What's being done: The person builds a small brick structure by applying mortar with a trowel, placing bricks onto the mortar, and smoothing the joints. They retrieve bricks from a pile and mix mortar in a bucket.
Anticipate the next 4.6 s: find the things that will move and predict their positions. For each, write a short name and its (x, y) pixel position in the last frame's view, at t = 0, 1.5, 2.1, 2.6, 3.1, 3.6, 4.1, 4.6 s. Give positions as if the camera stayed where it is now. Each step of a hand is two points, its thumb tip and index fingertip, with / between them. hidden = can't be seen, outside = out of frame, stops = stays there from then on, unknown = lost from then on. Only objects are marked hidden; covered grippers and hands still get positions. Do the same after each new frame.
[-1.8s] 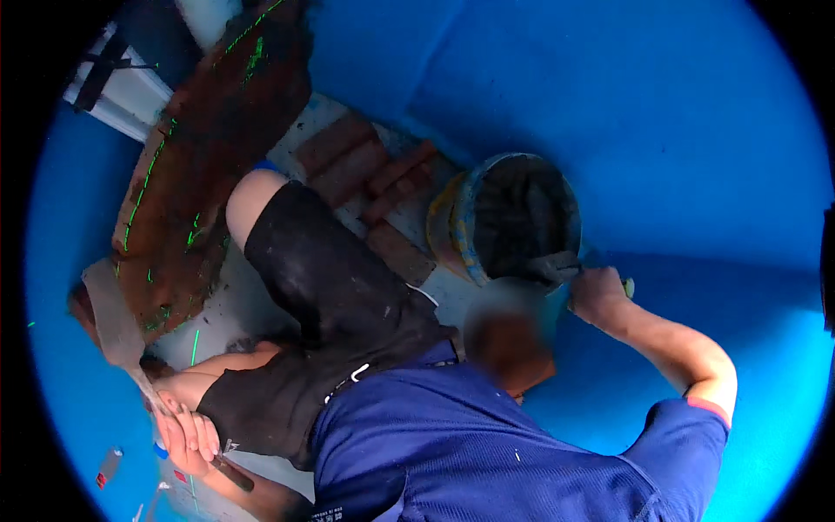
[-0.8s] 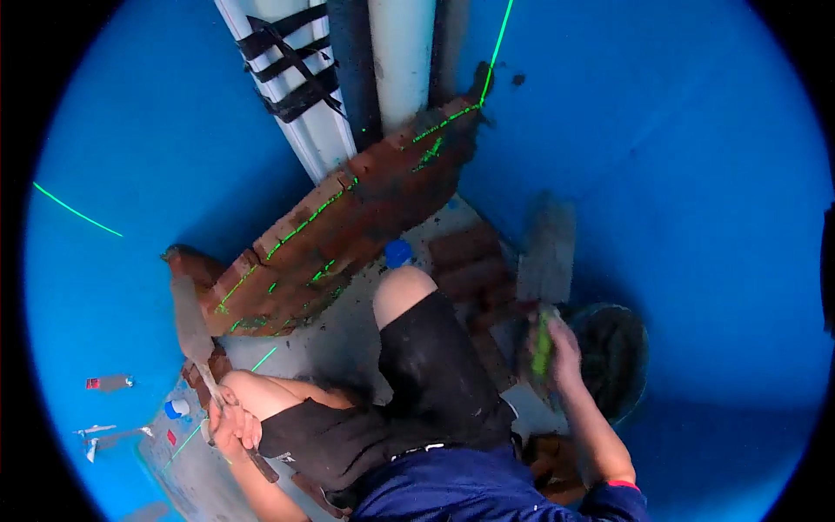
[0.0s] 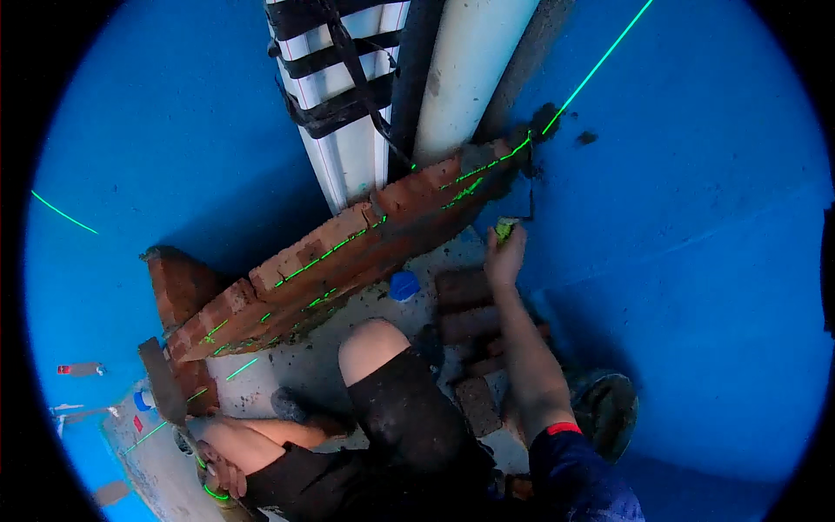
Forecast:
rectangular trowel with yellow-green handle: (527, 198) (503, 213) (473, 189) (479, 273) (510, 252) (490, 269) (490, 263) (518, 235)
narrow all-metal brick trowel: (177, 418) (183, 415) (184, 423) (186, 416) (431, 250) (457, 217) (462, 206) (461, 206)
left hand: (210, 462)/(216, 451) (209, 458)/(216, 446) (202, 462)/(210, 451) (217, 460)/(220, 447) (420, 288)/(407, 270) (450, 236)/(439, 226) (463, 226)/(447, 220) (461, 220)/(447, 216)
right hand: (492, 229)/(510, 226) (484, 255)/(504, 246) (442, 239)/(466, 227) (448, 307)/(461, 299) (459, 288)/(460, 283) (438, 313)/(446, 305) (440, 305)/(443, 297) (463, 269)/(479, 262)

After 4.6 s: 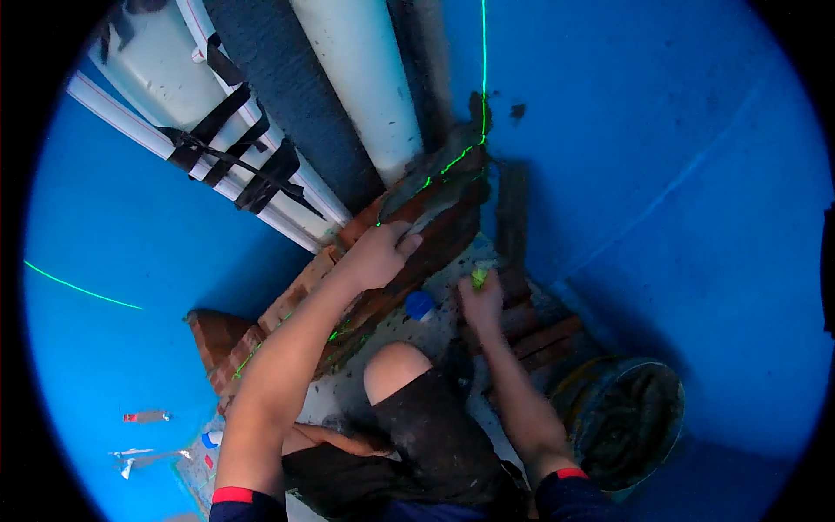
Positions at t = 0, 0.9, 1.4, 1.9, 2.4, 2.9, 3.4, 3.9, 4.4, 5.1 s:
rectangular trowel with yellow-green handle: (509, 232) (510, 219) (491, 212) (478, 204) (476, 201) (487, 208) (498, 209) (491, 188) (492, 209) (527, 196)
narrow all-metal brick trowel: (417, 224) (418, 226) (396, 262) (294, 359) (301, 373) (304, 369) (309, 363) (300, 367) (289, 375) (308, 397)
left hand: (417, 238)/(411, 237) (415, 239)/(408, 244) (382, 293)/(385, 297) (289, 400)/(293, 394) (293, 420)/(294, 417) (300, 416)/(303, 416) (298, 421)/(303, 419) (294, 426)/(299, 420) (289, 437)/(297, 428) (307, 437)/(317, 427)
right hand: (457, 280)/(477, 269) (489, 278)/(512, 260) (498, 256)/(503, 239) (485, 242)/(488, 224) (482, 238)/(483, 226) (500, 250)/(504, 233) (504, 251)/(505, 242) (520, 232)/(521, 222) (534, 256)/(539, 241) (611, 229)/(634, 222)

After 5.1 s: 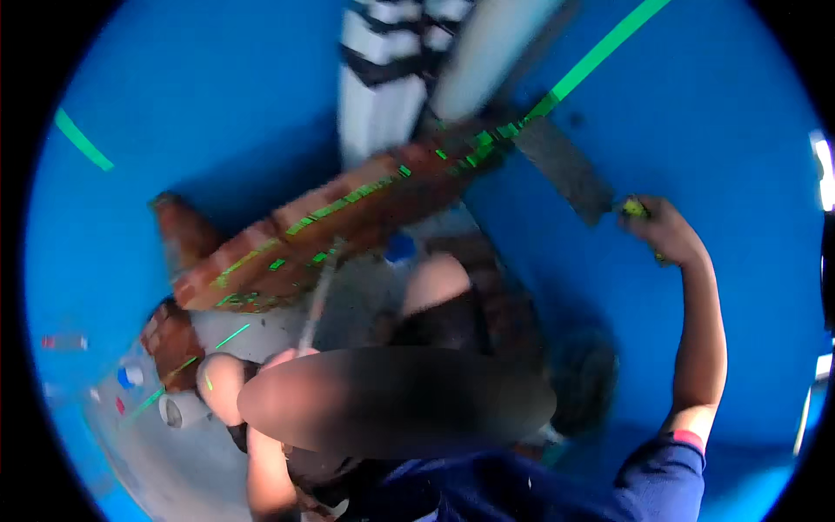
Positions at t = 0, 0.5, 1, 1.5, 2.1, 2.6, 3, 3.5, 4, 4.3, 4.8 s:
rectangular trowel with yellow-green handle: (577, 180) (600, 383) (576, 404) (599, 382) (618, 319) (464, 202) (455, 201) (441, 199) (500, 270) (628, 367) (583, 395)
narrow all-metal brick trowel: (314, 317) (303, 318) (291, 320) (302, 329) (338, 295) (294, 354) (284, 361) (290, 363) (283, 357) (260, 347) (254, 330)
left hand: (308, 366)/(317, 355) (294, 361)/(305, 347) (286, 365)/(294, 351) (297, 369)/(303, 356) (317, 372)/(321, 355) (299, 393)/(306, 377) (290, 398)/(297, 383) (296, 403)/(302, 387) (289, 399)/(294, 380) (267, 397)/(271, 373) (258, 380)/(267, 358)
right hand: (630, 218)/(640, 220) (610, 398)/(625, 404) (581, 405)/(576, 411) (612, 378)/(607, 380) (601, 378)/(593, 362) (442, 245)/(441, 241) (433, 254)/(446, 249) (421, 253)/(433, 246) (466, 317)/(475, 305) (600, 406)/(598, 409) (589, 380)/(587, 389)

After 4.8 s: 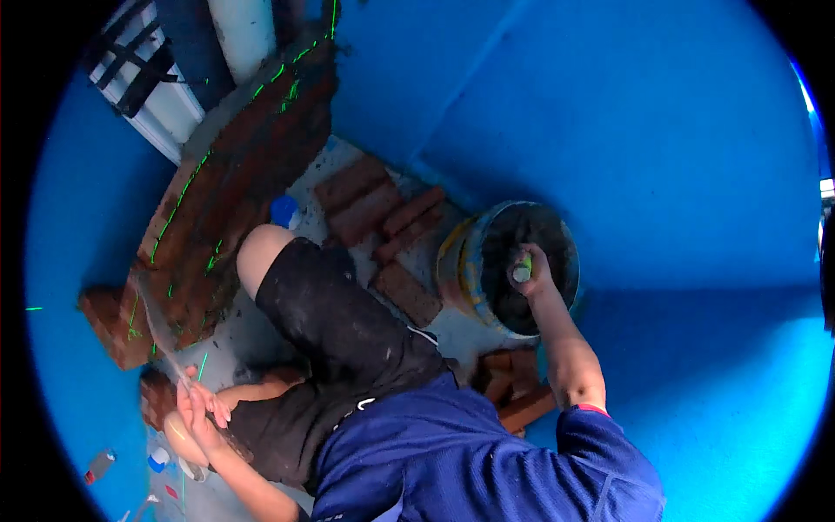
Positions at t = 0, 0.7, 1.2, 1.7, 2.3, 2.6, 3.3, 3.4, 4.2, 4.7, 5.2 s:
rectangular trowel with yellow-green handle: (524, 261) (482, 242) (256, 176) (267, 196) (243, 204) (287, 220) (521, 271) (519, 256) (535, 237) (196, 236) (215, 244)
narrow all-metal brick trowel: (167, 350) (187, 364) (190, 398) (192, 391) (193, 391) (192, 395) (144, 382) (143, 380) (157, 380) (158, 405) (163, 417)
left hand: (188, 390)/(190, 368) (205, 397)/(204, 377) (208, 421)/(208, 402) (214, 423)/(213, 401) (216, 423)/(215, 400) (215, 421)/(213, 402) (172, 411)/(167, 384) (171, 407)/(165, 380) (188, 415)/(176, 387) (184, 429)/(173, 400) (194, 447)/(183, 417)
right hand: (524, 243)/(526, 253) (511, 317)/(498, 313) (264, 243)/(272, 227) (292, 244)/(298, 220) (252, 252)/(258, 245) (303, 270)/(311, 264) (520, 261)/(526, 273) (514, 243)/(519, 255) (563, 291)/(560, 291) (221, 317)/(222, 304) (230, 303)/(233, 286)

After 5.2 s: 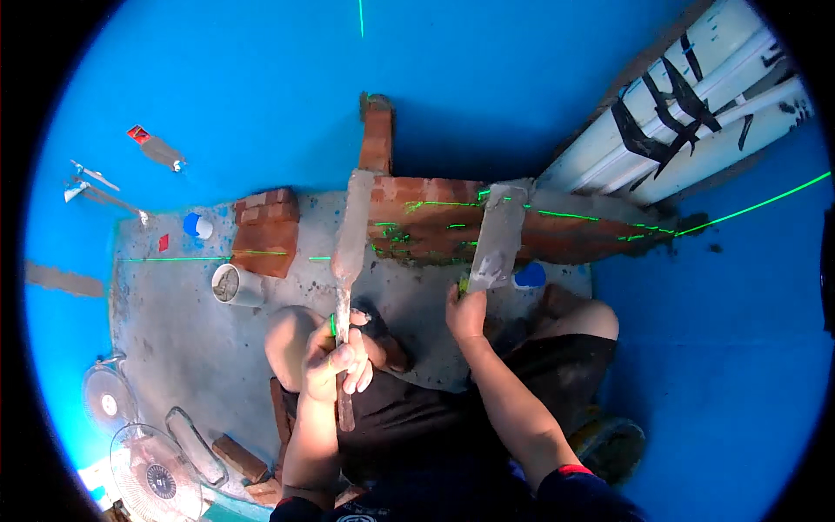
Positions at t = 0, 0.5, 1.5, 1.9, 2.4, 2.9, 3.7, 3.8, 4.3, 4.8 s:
rectangular trowel with yellow-green handle: (496, 245) (485, 270) (627, 380) (591, 498) (583, 466) (601, 474) (437, 237) (423, 235) (412, 253) (390, 198)
narrow all-metal brick trowel: (344, 290) (345, 293) (343, 277) (310, 256) (294, 259) (267, 256) (233, 263) (227, 260) (231, 267) (236, 260)
left hand: (343, 351)/(361, 317) (344, 354)/(362, 320) (342, 326)/(348, 294) (306, 295)/(323, 265) (292, 289)/(308, 254) (250, 313)/(281, 273) (230, 248)/(240, 240) (224, 252)/(235, 239) (227, 263)/(241, 244) (233, 257)/(246, 239)
right hand: (451, 285)/(465, 280) (460, 320)/(475, 307) (544, 404)/(555, 402) (590, 499)/(584, 505) (568, 476)/(571, 482) (584, 506)/(584, 508) (410, 309)/(427, 290) (397, 295)/(417, 274) (403, 309)/(415, 287) (389, 258)/(408, 242)

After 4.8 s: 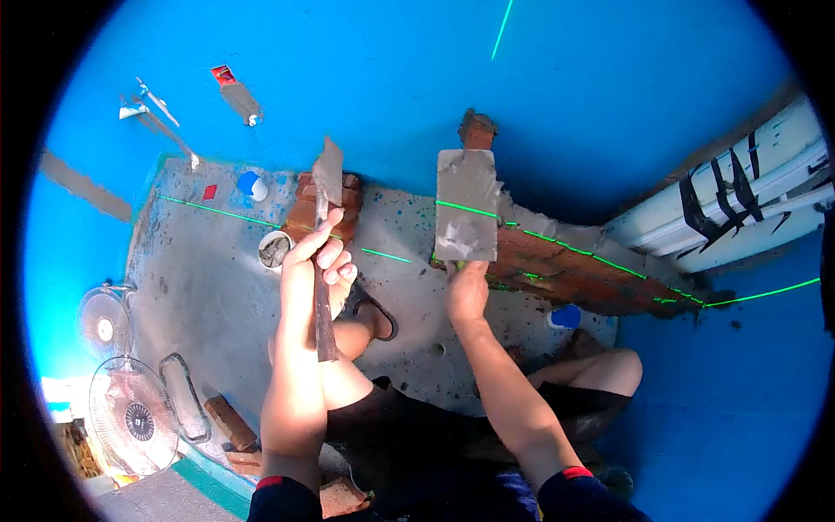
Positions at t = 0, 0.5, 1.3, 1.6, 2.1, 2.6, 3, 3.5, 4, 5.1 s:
rectangular trowel with yellow-green handle: (466, 213) (440, 245) (605, 369) (646, 518) outside outside (638, 457) (596, 157) (505, 151) (507, 193)
narrow all-metal brick trowel: (322, 228) (321, 231) (339, 199) (296, 204) (277, 176) (296, 200) (380, 177) (429, 180) (445, 173) (439, 187)
left hand: (322, 225)/(338, 212) (320, 225)/(338, 211) (323, 211)/(342, 197) (284, 194)/(307, 179) (279, 159)/(294, 148) (287, 188)/(303, 174) (381, 203)/(392, 192) (437, 174)/(438, 179) (457, 173)/(455, 180) (452, 191)/(452, 194)
right hand: (451, 268)/(472, 258) (440, 300)/(457, 292) (536, 406)/(547, 399) outside outside outside (633, 502)/(609, 501) (536, 219)/(535, 220) (480, 189)/(483, 208) (508, 260)/(521, 263)

